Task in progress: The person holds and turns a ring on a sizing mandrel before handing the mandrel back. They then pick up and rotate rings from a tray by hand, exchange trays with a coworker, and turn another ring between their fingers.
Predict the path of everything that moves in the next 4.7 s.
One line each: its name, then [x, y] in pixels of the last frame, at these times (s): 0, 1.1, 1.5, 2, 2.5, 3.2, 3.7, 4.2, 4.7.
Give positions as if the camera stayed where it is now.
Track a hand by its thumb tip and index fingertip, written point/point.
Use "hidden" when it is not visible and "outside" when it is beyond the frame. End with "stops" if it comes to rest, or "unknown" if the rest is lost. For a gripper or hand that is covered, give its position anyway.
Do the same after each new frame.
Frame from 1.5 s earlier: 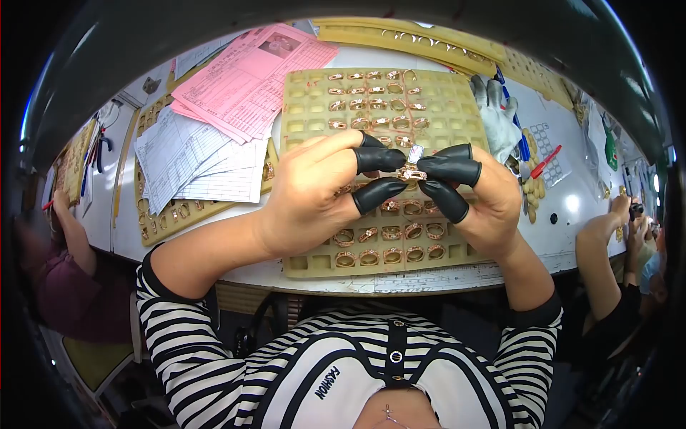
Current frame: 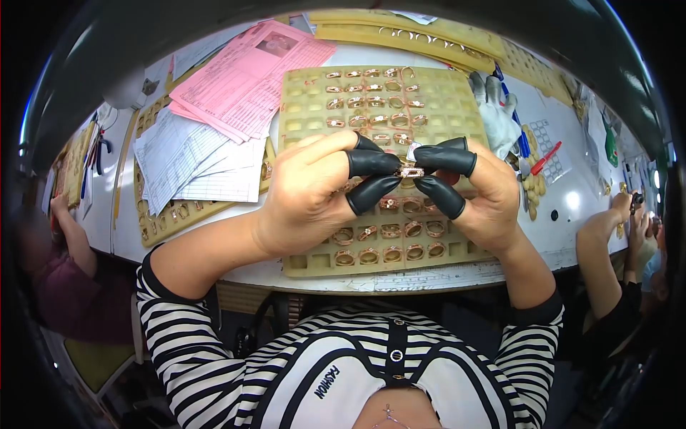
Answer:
rose-gold ring with white tag: [413, 164] [428, 138] [426, 141] [423, 159] [414, 169] [409, 169] stops
rose-gold ring: [412, 172] [157, 214] [156, 219] [407, 165] [410, 180] stops
left hand: [383, 187]/[386, 166] [151, 236]/[147, 227] [159, 232]/[150, 228] [388, 180]/[396, 158] [390, 196]/[399, 167] [384, 198]/[393, 171] [384, 195]/[387, 170] stops
right hand: [419, 186]/[416, 157] [467, 146]/[447, 124] [463, 141]/[450, 124] [426, 187]/[428, 156] [423, 195]/[423, 173] [421, 190]/[419, 170] [419, 189]/[419, 165] [421, 194]/[418, 168] [419, 192]/[414, 170]

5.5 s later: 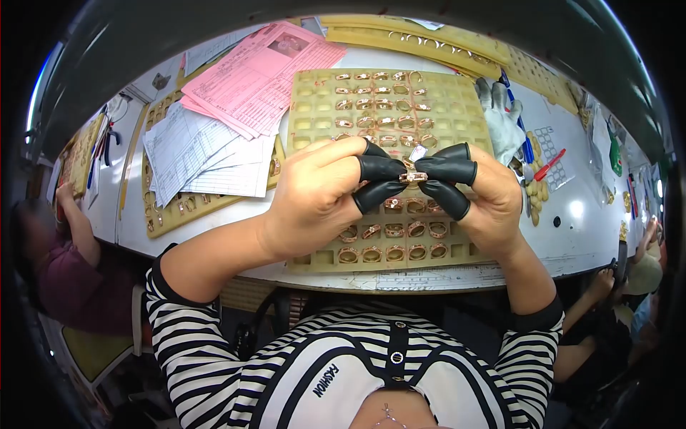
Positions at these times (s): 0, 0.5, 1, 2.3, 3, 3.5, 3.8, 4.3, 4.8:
rose-gold ring with white tag: [413, 166] [413, 166] [413, 166] [420, 164] [424, 145] [430, 145] [428, 147] [423, 158] [419, 162]
rose-gold ring: [414, 177] [415, 177] [417, 177] [167, 198] hidden hidden hidden hidden hidden
rose-gold ring: hidden hidden hidden hidden hidden hidden [398, 142] [417, 168] [415, 172]
left hand: [385, 193]/[390, 171] [385, 193]/[390, 169] [379, 191]/[387, 169] [172, 215]/[162, 216] [175, 214]/[167, 205] [343, 147]/[340, 140] [379, 156]/[380, 139] [399, 188]/[402, 155] [396, 186]/[401, 166]
right hand: [424, 191]/[419, 167] [423, 189]/[418, 166] [422, 190]/[413, 168] [436, 186]/[432, 173] [443, 163]/[440, 145] [447, 158]/[441, 139] [433, 176]/[434, 154] [429, 182]/[431, 163] [428, 185]/[430, 165]

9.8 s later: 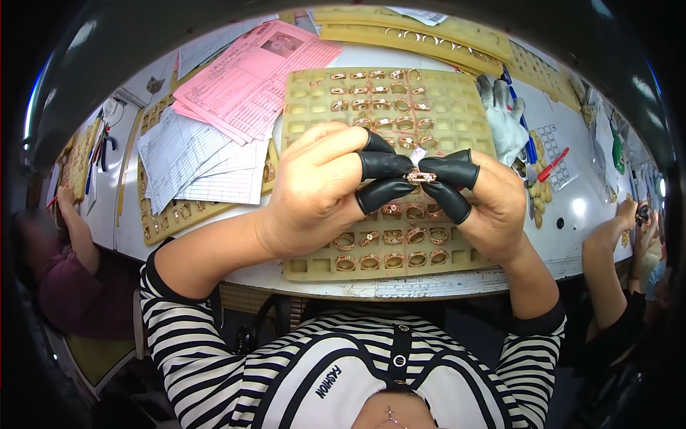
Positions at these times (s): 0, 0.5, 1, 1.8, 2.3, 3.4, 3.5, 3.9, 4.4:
rose-gold ring: [421, 178] [422, 178] [423, 179] [361, 128] [362, 125] hidden hidden hidden hidden
rose-gold ring: hidden hidden hidden hidden [340, 125] [411, 180] [413, 180] [414, 180] [408, 183]
left hand: [394, 194]/[395, 169] [393, 197]/[395, 170] [392, 199]/[394, 172] [333, 137]/[330, 131] [303, 134]/[311, 128] [387, 194]/[394, 173] [386, 193]/[393, 172] [387, 194]/[392, 172] [388, 195]/[385, 174]

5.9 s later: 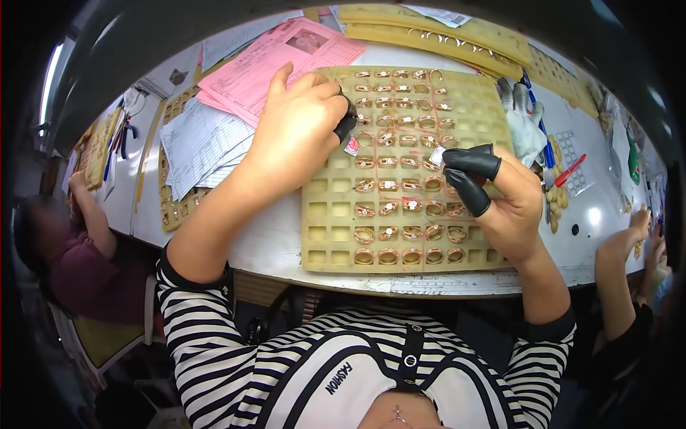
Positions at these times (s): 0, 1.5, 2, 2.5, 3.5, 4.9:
rose-gold ring with white tag: [444, 157] [436, 167] stops
left hand: [320, 123]/[326, 120] [404, 192]/[412, 171] [399, 189]/[410, 167] [403, 190]/[411, 168] [407, 195]/[408, 171] [408, 195]/[403, 173]
right hand: [448, 180]/[447, 155] [444, 193]/[448, 174] [443, 188]/[448, 169] [443, 188]/[445, 170] stops

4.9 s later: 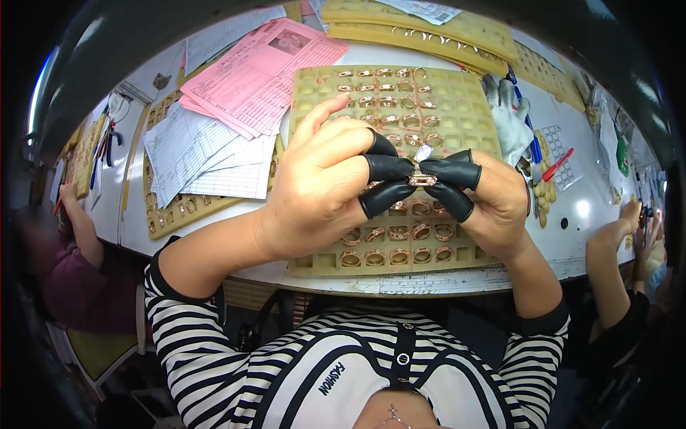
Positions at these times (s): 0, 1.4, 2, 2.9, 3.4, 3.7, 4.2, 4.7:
rose-gold ring with white tag: [419, 168] [446, 142] [441, 152] [437, 149] stops
thin metal sizing mandrel: hidden [112, 240] [93, 205] stops
left hand: [394, 195]/[388, 173] [98, 170]/[94, 167] [99, 183]/[97, 183] [94, 197]/[94, 194] [96, 197]/[95, 192] [99, 194]/[98, 187] [95, 193]/[97, 187] [99, 197]/[98, 188]
right hand: [428, 190]/[426, 170] [464, 141]/[455, 123] [460, 149]/[454, 134] stops

